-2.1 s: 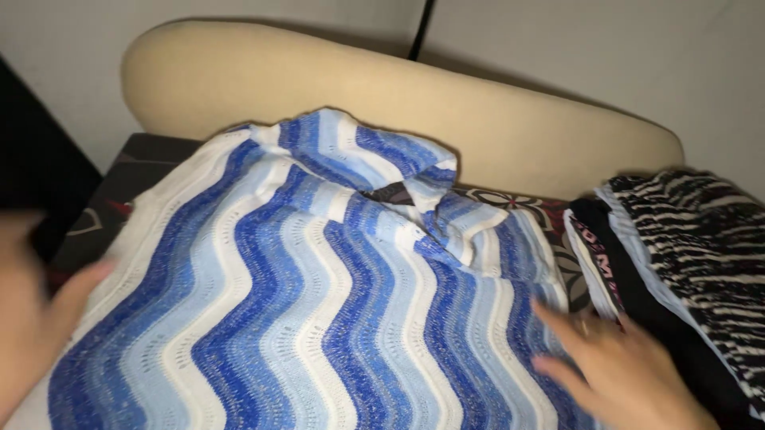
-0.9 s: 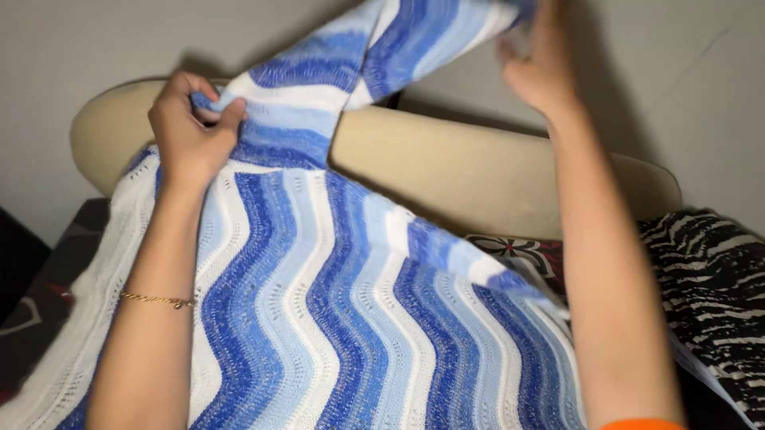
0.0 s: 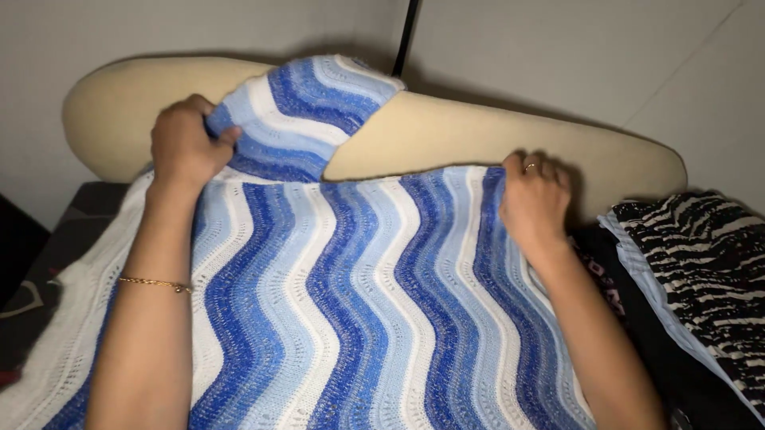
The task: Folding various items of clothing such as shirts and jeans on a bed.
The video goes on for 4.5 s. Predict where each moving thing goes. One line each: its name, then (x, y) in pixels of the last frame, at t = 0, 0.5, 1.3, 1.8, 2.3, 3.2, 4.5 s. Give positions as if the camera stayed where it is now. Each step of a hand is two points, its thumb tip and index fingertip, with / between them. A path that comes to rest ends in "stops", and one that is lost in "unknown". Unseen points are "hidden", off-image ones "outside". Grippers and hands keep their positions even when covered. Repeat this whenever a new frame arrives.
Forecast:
blue and white wavy knit sweater: (341, 328) (323, 337) (327, 333) (327, 333) (327, 333) (332, 323) (308, 346)
left hand: (232, 128)/(205, 115) (149, 201)/(115, 213) (282, 236)/(244, 178) (211, 248)/(184, 203) (191, 308)/(140, 241) (184, 170)/(153, 150) (90, 202)/(107, 209)
right hand: (513, 189)/(513, 162) (444, 233)/(446, 204) (412, 245)/(421, 196) (444, 229)/(447, 203) (428, 288)/(425, 232) (455, 178)/(458, 167) (523, 222)/(529, 217)

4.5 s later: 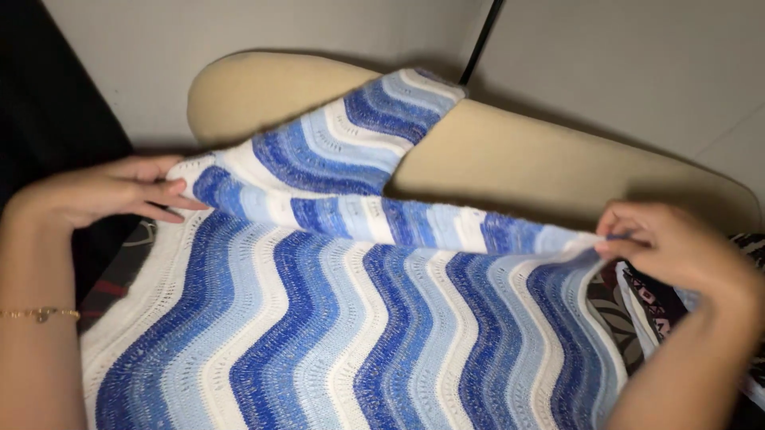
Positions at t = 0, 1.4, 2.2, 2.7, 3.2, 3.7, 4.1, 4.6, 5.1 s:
blue and white wavy knit sweater: (359, 340) (360, 361) (375, 365) (355, 357) (363, 353) (352, 369) (396, 351) (396, 351) (366, 352)
left hand: (193, 182)/(202, 190) (214, 235)/(221, 220) (179, 198)/(187, 228) (206, 216)/(192, 203) (199, 219)/(188, 200) (201, 234)/(171, 207) (384, 282)/(383, 220) (274, 255)/(261, 214) (184, 195)/(184, 218)
right hand: (596, 250)/(603, 245) (432, 283)/(412, 245) (571, 378)/(523, 331) (562, 356)/(528, 327) (593, 395)/(539, 352) outside/(544, 356) (427, 321)/(424, 253) (516, 298)/(520, 260) (565, 291)/(573, 285)

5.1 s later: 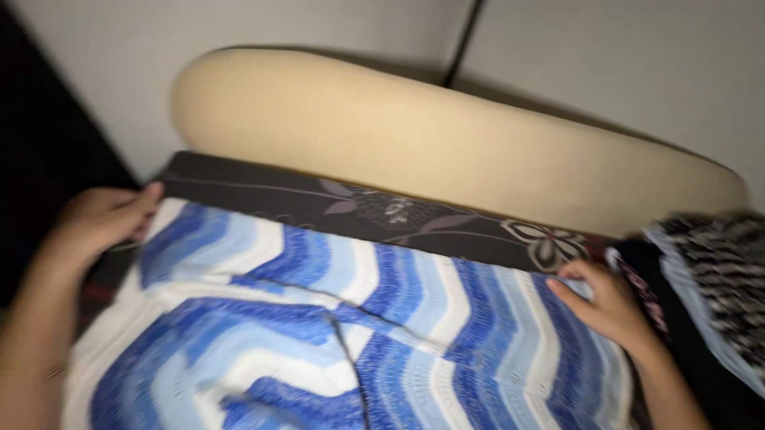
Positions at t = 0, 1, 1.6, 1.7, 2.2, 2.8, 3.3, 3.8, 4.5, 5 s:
blue and white wavy knit sweater: (347, 358) (338, 358) (338, 358) (338, 358) (328, 355) (319, 363) (312, 356) (323, 362) (344, 361) (340, 353)
left hand: (150, 187)/(152, 211) (237, 235)/(220, 184) (219, 234)/(230, 204) (214, 243)/(236, 220) (147, 230)/(209, 240) (152, 235)/(212, 252) (137, 245)/(206, 263) (188, 308)/(225, 256) (197, 274)/(221, 258) (229, 228)/(213, 236)
right hand: (552, 283)/(560, 277) (507, 304)/(505, 252) (400, 396)/(386, 346) outside/(335, 422) outside (379, 322)/(370, 299) outside/(309, 423) (593, 214)/(596, 167) (596, 316)/(575, 295) (605, 332)/(606, 304)

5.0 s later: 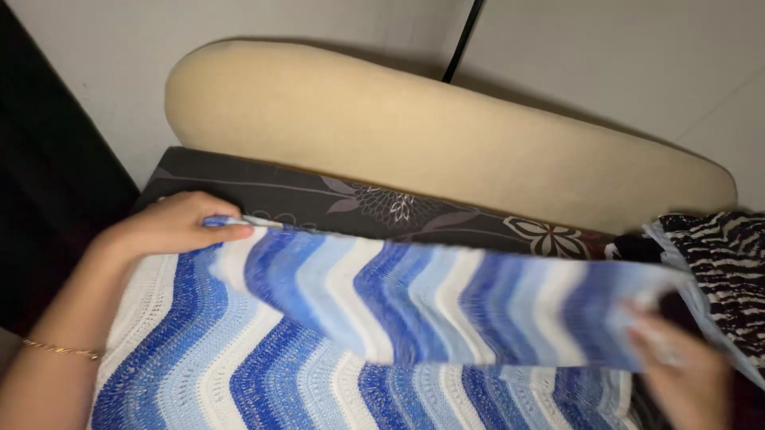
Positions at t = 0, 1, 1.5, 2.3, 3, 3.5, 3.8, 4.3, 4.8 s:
blue and white wavy knit sweater: (359, 358) (331, 355) (331, 352) (348, 352) (347, 352) (347, 371) (341, 366) (365, 313) (378, 305)
left hand: (248, 235)/(231, 243) (183, 188)/(209, 215) (209, 232)/(199, 223) (147, 170)/(159, 183) (202, 221)/(189, 215) (201, 231)/(202, 215) (190, 207)/(190, 193) (230, 164)/(229, 134) (368, 306)/(393, 231)
right hand: (624, 336)/(625, 307) (341, 330)/(321, 306) (336, 363)/(312, 312) (410, 278)/(403, 245) (487, 265)/(494, 255) (533, 282)/(561, 285) (537, 266)/(582, 264) (530, 236)/(547, 211) (577, 309)/(554, 270)

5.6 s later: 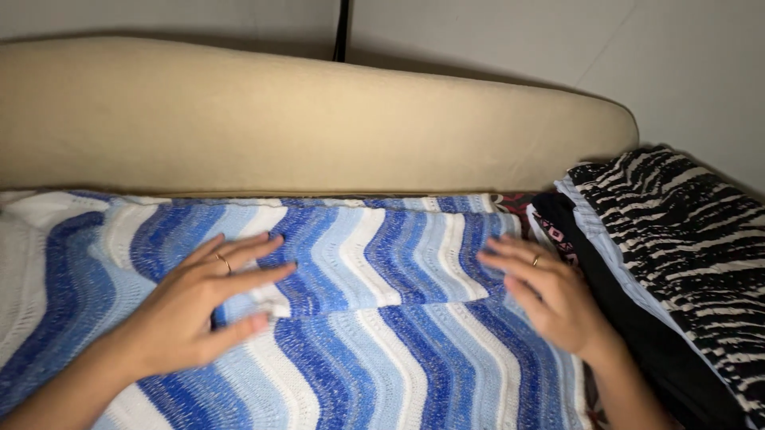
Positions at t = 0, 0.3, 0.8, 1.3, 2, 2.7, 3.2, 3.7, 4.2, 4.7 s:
blue and white wavy knit sweater: (305, 328) (290, 327) (280, 341) (280, 341) (280, 341) (282, 338) (268, 295) (260, 296) (287, 289) (275, 294)
left hand: (271, 327)/(292, 271) (234, 277)/(205, 201) (221, 272)/(176, 204) (65, 231)/outside outside/(145, 360) outside (92, 304)/(124, 281) (85, 324)/(113, 296) (94, 326)/(105, 313) (7, 366)/outside
right hand: (503, 274)/(482, 255) (453, 215)/(457, 204) (446, 211)/(446, 181) (427, 237)/(428, 194) (443, 365)/(404, 338) (485, 381)/(479, 365) (468, 289)/(442, 262) outside (507, 256)/(509, 216) (536, 315)/(546, 280)

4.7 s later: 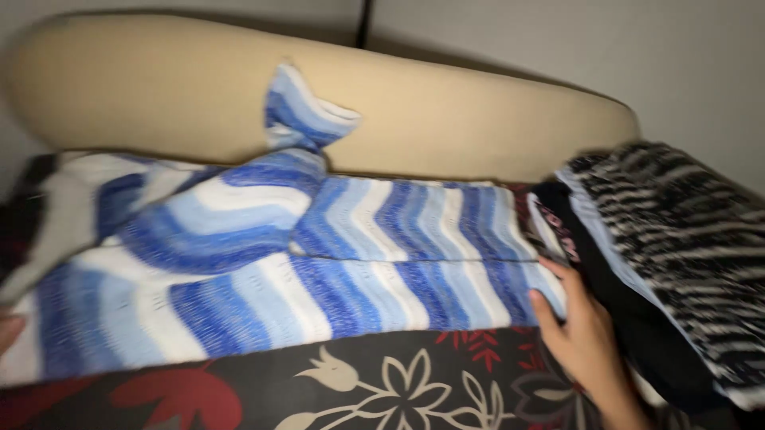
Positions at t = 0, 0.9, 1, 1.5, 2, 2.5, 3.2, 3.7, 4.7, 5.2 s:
blue and white wavy knit sweater: (293, 257) (317, 240) (317, 241) (307, 251) (282, 265) (286, 251) (268, 256) (280, 252) (305, 261) (288, 264)
left hand: (47, 301)/(34, 295) (3, 367)/outside outside (0, 356)/outside (174, 299)/(116, 212) (179, 261)/(133, 197) (183, 259)/(118, 198) (168, 251)/(129, 218) (66, 337)/(86, 307) outside
right hand: (534, 292)/(547, 261) (538, 255)/(541, 237) (539, 259)/(536, 240) (549, 282)/(549, 253) (394, 210)/(403, 157) (279, 119)/(293, 100) outside (507, 4)/outside (542, 283)/(526, 266) (548, 254)/(535, 212)

